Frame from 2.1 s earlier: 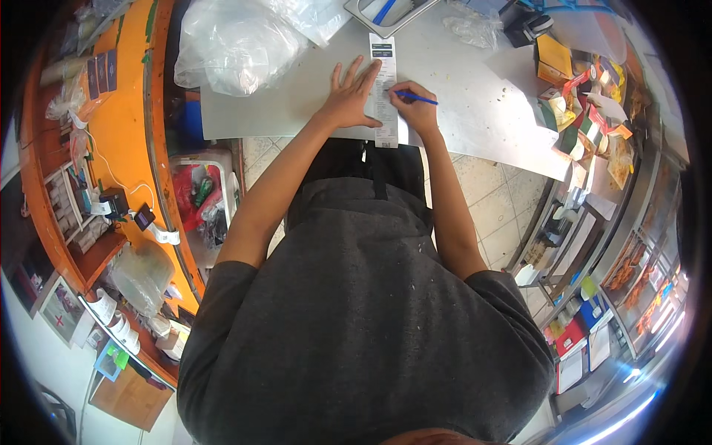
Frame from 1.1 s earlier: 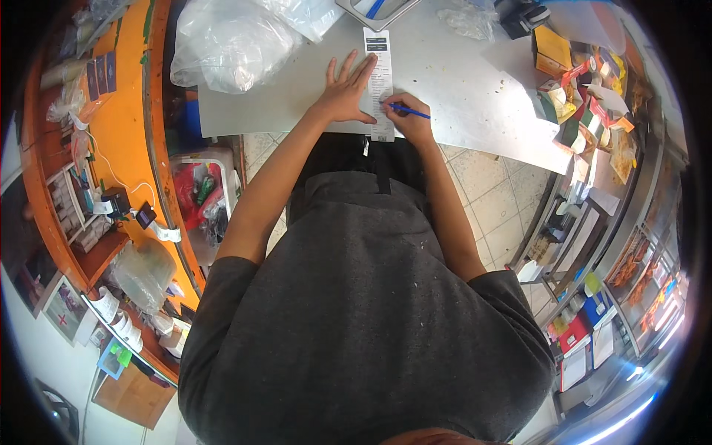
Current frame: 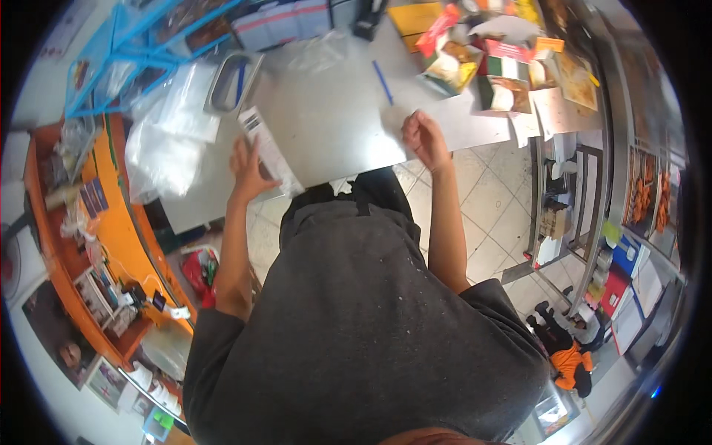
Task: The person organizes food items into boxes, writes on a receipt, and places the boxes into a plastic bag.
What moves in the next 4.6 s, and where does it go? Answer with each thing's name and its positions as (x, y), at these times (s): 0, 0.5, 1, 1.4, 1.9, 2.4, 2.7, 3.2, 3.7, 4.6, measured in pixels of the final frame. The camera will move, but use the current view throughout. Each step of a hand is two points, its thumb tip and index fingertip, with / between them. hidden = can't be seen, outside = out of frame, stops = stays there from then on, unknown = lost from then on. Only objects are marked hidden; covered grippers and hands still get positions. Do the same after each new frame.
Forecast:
long white receipt: (270, 152) (280, 153) (348, 104) (354, 97) (350, 91) stops
red meal box: (449, 58) (449, 58) (449, 58) (437, 65) (429, 79) (429, 79) (429, 80) (419, 111) hidden hidden
yellow meal box: (415, 21) (415, 21) (415, 21) (415, 21) (415, 21) (410, 19) (410, 24) (427, 78) (426, 80) hidden
left hand: (279, 182)/(256, 137) (283, 155)/(262, 145) (336, 116)/(330, 93) (350, 122)/(342, 102) (380, 129)/(377, 117) (389, 130)/(383, 117) (416, 55)/(406, 43) (427, 133)/(426, 122) (320, 161)/(320, 150) (260, 300)/(256, 291)
right hand: (417, 117)/(411, 122) (453, 116)/(449, 114) (448, 98)/(449, 98) (430, 107)/(437, 104) (464, 59)/(462, 57) (418, 35)/(403, 21) (422, 16)/(406, 8) (432, 92)/(416, 75) (434, 77)/(425, 70) (192, 236)/(192, 237)

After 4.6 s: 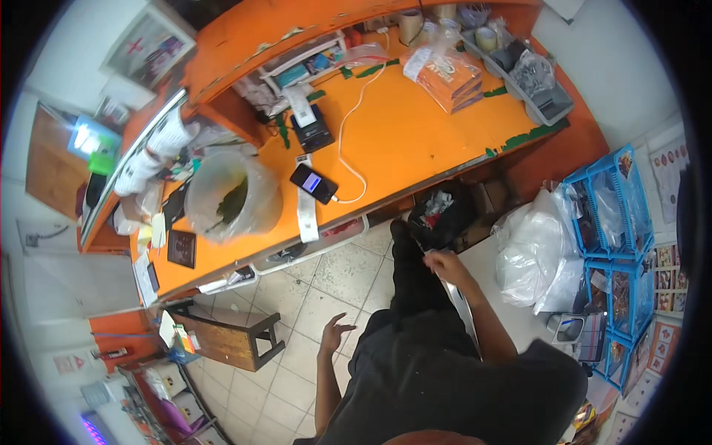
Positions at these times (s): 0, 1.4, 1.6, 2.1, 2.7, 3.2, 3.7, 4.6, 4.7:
bagged orange boxes with receipt: (445, 76) (434, 88) (513, 146) stops
left hand: (340, 325)/(344, 314) (392, 170)/(396, 161) (391, 142)/(401, 148) (403, 86)/(407, 96) (423, 251)/(422, 247) (381, 293)/(382, 287) (380, 295)/(379, 292) (402, 291)/(402, 290) (401, 290)/(402, 289)
right hand: (430, 263)/(427, 262) (434, 130)/(432, 113) (454, 163)/(455, 151) (420, 334)/(422, 331) (569, 359)/(584, 364) (586, 348)/(598, 347) stops

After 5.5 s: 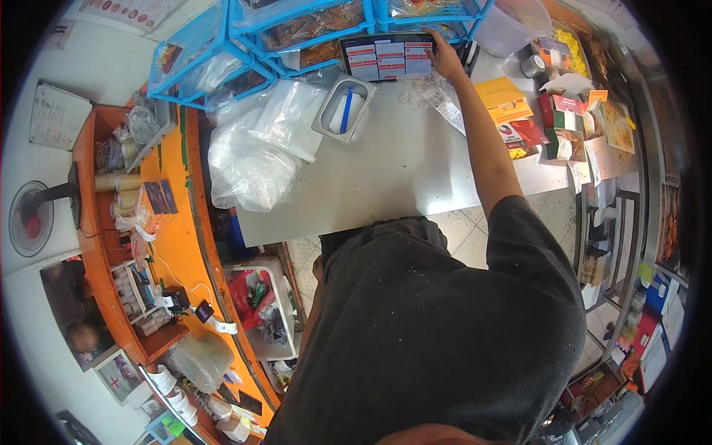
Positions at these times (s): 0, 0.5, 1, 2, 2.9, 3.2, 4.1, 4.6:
right hand: (426, 49)/(425, 28) (422, 52)/(425, 28) (422, 54)/(426, 28) (425, 50)/(426, 29) (421, 49)/(424, 28) (422, 48)/(425, 28) (411, 124)/(408, 119) (403, 77)/(402, 54)

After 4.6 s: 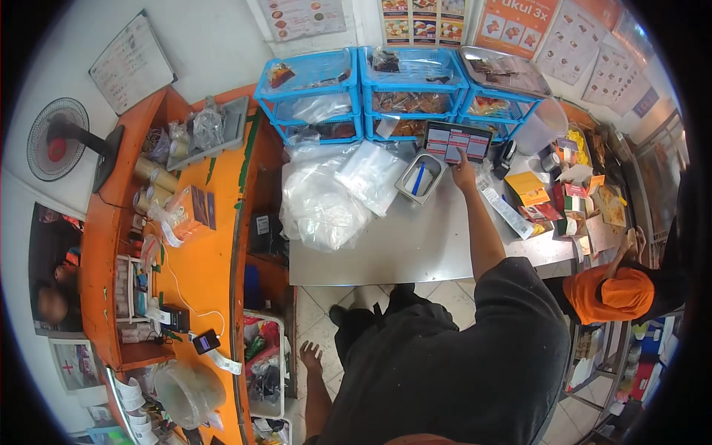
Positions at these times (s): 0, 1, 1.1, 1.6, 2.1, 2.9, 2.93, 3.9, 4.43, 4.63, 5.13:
long white receipt: (506, 211) (506, 211) (506, 211) (506, 211) (506, 211) (506, 211) (506, 211) (506, 211) (506, 211) (513, 203) (474, 211)
small steel tray: (422, 177) (422, 177) (422, 177) (422, 177) (427, 180) (418, 193) (422, 192) (406, 151) stops
left hand: (307, 345)/(306, 340) (341, 340)/(338, 334) (343, 341)/(341, 336) (344, 350)/(344, 346) (307, 336)/(308, 332) (362, 175)/(343, 160) (364, 175)/(345, 163) (380, 207)/(376, 207) (412, 269)/(422, 266) (432, 258)/(442, 255) (462, 244)/(465, 224)
right hand: (455, 164)/(458, 145) (451, 169)/(450, 167) (446, 164)/(445, 162) (451, 155)/(448, 150) (434, 194)/(447, 187) (420, 213)/(430, 202) (420, 213)/(431, 203) (441, 285)/(435, 279) (514, 251)/(520, 254) (515, 236)/(525, 241) (526, 255)/(524, 254)

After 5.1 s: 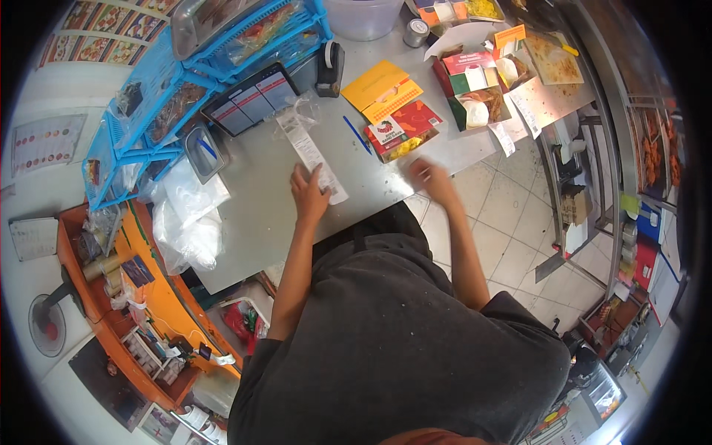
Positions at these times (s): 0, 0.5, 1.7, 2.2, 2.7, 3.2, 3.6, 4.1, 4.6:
red meal box: (402, 131) (399, 136) (402, 142) (400, 130) (397, 145) (410, 144) (410, 143) stops
left hand: (328, 188)/(320, 166) (362, 173)/(361, 159) (391, 133)/(363, 112) (389, 112)/(372, 88) (358, 163)/(376, 147) (402, 165)/(399, 136) (398, 166)/(401, 131) (403, 162)/(404, 128) (405, 160)/(407, 126)
right hand: (415, 173)/(414, 170) (427, 136)/(429, 128) (418, 121)/(437, 99) (419, 107)/(420, 80) (442, 147)/(428, 133) (430, 161)/(423, 138) (445, 154)/(434, 137) (414, 158)/(411, 137) (417, 154)/(407, 141)

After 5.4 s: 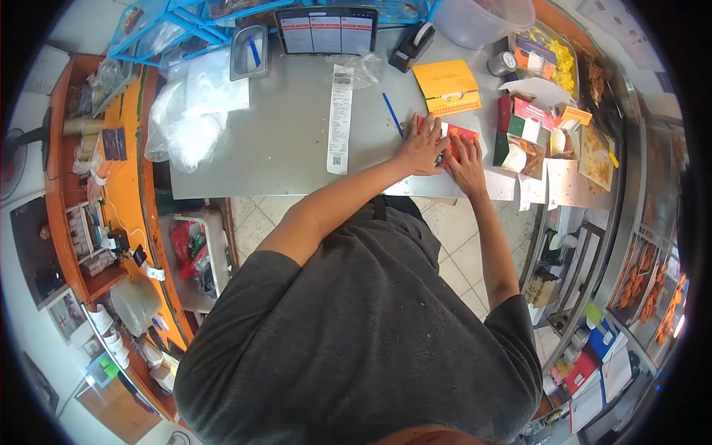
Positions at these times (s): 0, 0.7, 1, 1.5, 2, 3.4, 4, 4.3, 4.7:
red meal box: (448, 142) (448, 141) (448, 137) (451, 143) (455, 132) (443, 123) stops
yellow meal box: (446, 87) (446, 87) (444, 84) (453, 93) (463, 83) (457, 75) stops
clear plastic carrier bag: hidden hidden hidden hidden hidden (185, 130) (190, 180) (229, 211) (274, 233)
left hand: (439, 168)/(445, 139) (431, 149)/(412, 124) (441, 162)/(448, 128) (434, 162)/(453, 133) (442, 142)/(465, 120) (195, 160)/(188, 158) (166, 227)/(167, 193) (207, 234)/(218, 212) (256, 239)/(266, 223)
right hand: (446, 165)/(445, 149) (460, 152)/(475, 143) (454, 92)/(458, 71) (457, 80)/(468, 66) (483, 75)/(496, 58) (199, 146)/(198, 126) (200, 191)/(199, 172) (253, 206)/(261, 212) (298, 234)/(288, 226)

